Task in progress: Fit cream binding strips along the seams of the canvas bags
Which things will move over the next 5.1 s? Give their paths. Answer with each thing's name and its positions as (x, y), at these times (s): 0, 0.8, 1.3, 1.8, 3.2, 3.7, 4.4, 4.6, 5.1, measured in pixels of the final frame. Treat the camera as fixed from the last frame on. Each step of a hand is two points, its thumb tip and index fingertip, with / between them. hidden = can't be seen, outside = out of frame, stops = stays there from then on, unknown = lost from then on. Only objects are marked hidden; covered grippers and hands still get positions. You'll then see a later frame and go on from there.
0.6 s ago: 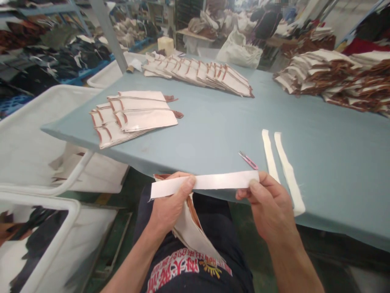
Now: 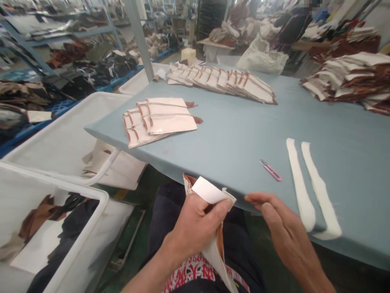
cream canvas bag with brown trim: (213, 244) (205, 240) (188, 240) (210, 229) (197, 227) (197, 226) (203, 222) (202, 226) (206, 251)
cream binding strip: (210, 192) (225, 195) (199, 226) (233, 224) (217, 214) (217, 214) (213, 215) (205, 214) (224, 250)
left hand: (231, 199)/(233, 210) (198, 197)/(201, 220) (182, 244)/(176, 256) (202, 207)/(197, 225) (199, 203)/(197, 219) (198, 202)/(196, 219) (203, 216)/(206, 213) (200, 217)/(204, 216) (202, 219)/(202, 222)
right hand: (255, 204)/(244, 201) (228, 187)/(221, 196) (199, 223)/(200, 239) (229, 216)/(229, 231) (209, 203)/(212, 216) (207, 200)/(211, 213) (206, 207)/(212, 219) (202, 209)/(210, 219) (205, 213)/(200, 217)

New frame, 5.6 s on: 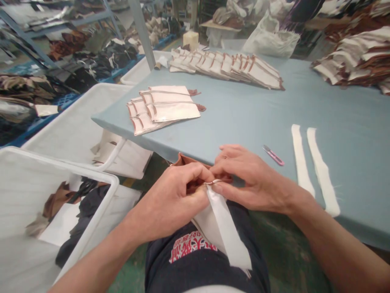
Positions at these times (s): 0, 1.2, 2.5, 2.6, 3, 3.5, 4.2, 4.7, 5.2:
cream binding strip: (228, 226) (223, 221) (218, 221) (219, 221) (220, 227) (221, 226) (220, 229) (217, 228) (218, 219)
left hand: (204, 191)/(212, 197) (212, 180)/(205, 187) (199, 182)/(210, 183) (201, 184)/(213, 185) (203, 191)/(217, 191) (203, 189)/(213, 190) (210, 178)/(200, 200) (220, 191)/(196, 209) (210, 192)/(205, 202)
right hand: (211, 184)/(211, 186) (210, 180)/(222, 187) (212, 182)/(214, 188) (214, 185)/(214, 189) (215, 184)/(217, 193) (222, 187)/(216, 195) (224, 198)/(226, 203) (221, 196)/(227, 202) (218, 191)/(222, 198)

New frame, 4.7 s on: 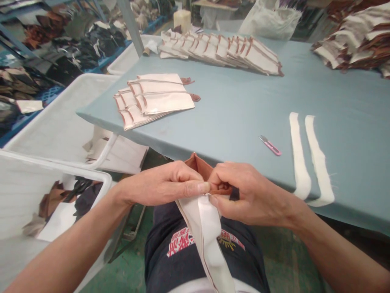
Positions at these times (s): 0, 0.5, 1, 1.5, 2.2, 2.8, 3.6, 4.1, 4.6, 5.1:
cream canvas bag with brown trim: (194, 218) (198, 213) (198, 218) (194, 223) (202, 215) (193, 202) (187, 209) (195, 201) (213, 230) (224, 220)
cream binding strip: (210, 228) (212, 216) (217, 211) (211, 226) (207, 193) (209, 208) (204, 241) (233, 245) (235, 242) (263, 214)
left hand: (214, 189)/(188, 209) (203, 188)/(199, 199) (208, 185)/(195, 202) (204, 200)/(185, 217) (200, 179)/(186, 195) (203, 177)/(194, 192) (205, 202)/(188, 217) (226, 224)/(216, 240) (220, 205)/(205, 210) (209, 197)/(210, 205)
right hand: (216, 192)/(222, 199) (212, 187)/(217, 194) (206, 186)/(219, 198) (208, 198)/(210, 212) (207, 185)/(210, 195) (205, 209)/(208, 233) (195, 190)/(209, 205) (220, 201)/(229, 217) (217, 200)/(242, 215) (246, 165)/(255, 181)

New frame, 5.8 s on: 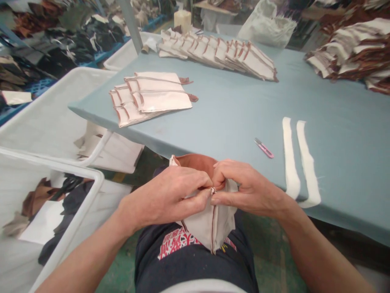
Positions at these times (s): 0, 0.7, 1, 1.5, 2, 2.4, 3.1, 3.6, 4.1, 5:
cream canvas bag with brown trim: (208, 218) (198, 216) (198, 224) (201, 224) (200, 218) (197, 218) (194, 217) (196, 216) (200, 213) (200, 174)
cream binding strip: (232, 218) (227, 228) (224, 243) (231, 246) (227, 238) (223, 238) (219, 238) (223, 238) (220, 235) hidden
left hand: (204, 191)/(206, 198) (194, 186)/(185, 202) (208, 202)/(199, 212) (201, 200)/(198, 210) (200, 193)/(197, 203) (199, 196)/(189, 208) (200, 187)/(185, 198) (199, 182)/(183, 196) (200, 186)/(200, 191) unknown
right hand: (205, 197)/(220, 194) (206, 188)/(213, 195) (204, 193)/(215, 199) (210, 194)/(211, 204) (209, 189)/(214, 203) (211, 187)/(208, 196) (206, 190)/(205, 190) (197, 191)/(212, 193) (198, 190)/(210, 194) (204, 203)/(217, 196)

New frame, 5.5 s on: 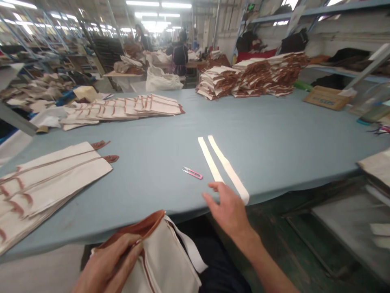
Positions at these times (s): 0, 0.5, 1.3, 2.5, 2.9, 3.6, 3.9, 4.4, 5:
cream canvas bag with brown trim: (130, 271) (155, 251) (140, 274) (141, 261) (155, 276) (165, 281) (167, 277) (155, 287) outside
cream binding strip: hidden (175, 215) (157, 227) (158, 226) (169, 225) (186, 223) (186, 222) hidden hidden
pink thread snips: (193, 173) (193, 173) (189, 174) (163, 172) stops
stack of cream binding strips: (210, 161) (210, 161) (210, 161) (201, 176) (184, 180) (176, 179) (177, 178) (174, 180) (174, 180)
right hand: (204, 195)/(207, 188) (221, 182)/(222, 186) (190, 178)/(194, 173) (192, 161)/(195, 154) (177, 166)/(181, 160) (172, 162)/(176, 159) (175, 153)/(179, 152) (189, 210)/(187, 210) (188, 219)/(184, 215)

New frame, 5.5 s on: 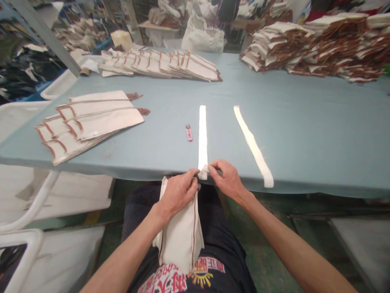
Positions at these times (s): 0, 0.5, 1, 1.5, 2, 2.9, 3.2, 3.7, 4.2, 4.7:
cream canvas bag with brown trim: (180, 228) (184, 223) (169, 187) (167, 186) (165, 185) (136, 282) (128, 289) (119, 275) (106, 258) (112, 232)
cream binding strip: hidden hidden hidden hidden hidden hidden hidden hidden (100, 213) (105, 189)
cream binding strip: (204, 168) (206, 146) (204, 120) (204, 107) (186, 44) (131, 198) (125, 214) (135, 200) (118, 247) (120, 224)
right hand: (211, 167)/(209, 172) (212, 137)/(211, 142) (204, 95)/(207, 93) (204, 76)/(208, 76) (178, 8)/(185, 22) (138, 163)/(161, 178) (139, 196)/(139, 197) (126, 195)/(141, 203) (119, 236)/(132, 248) (121, 217)/(130, 233)

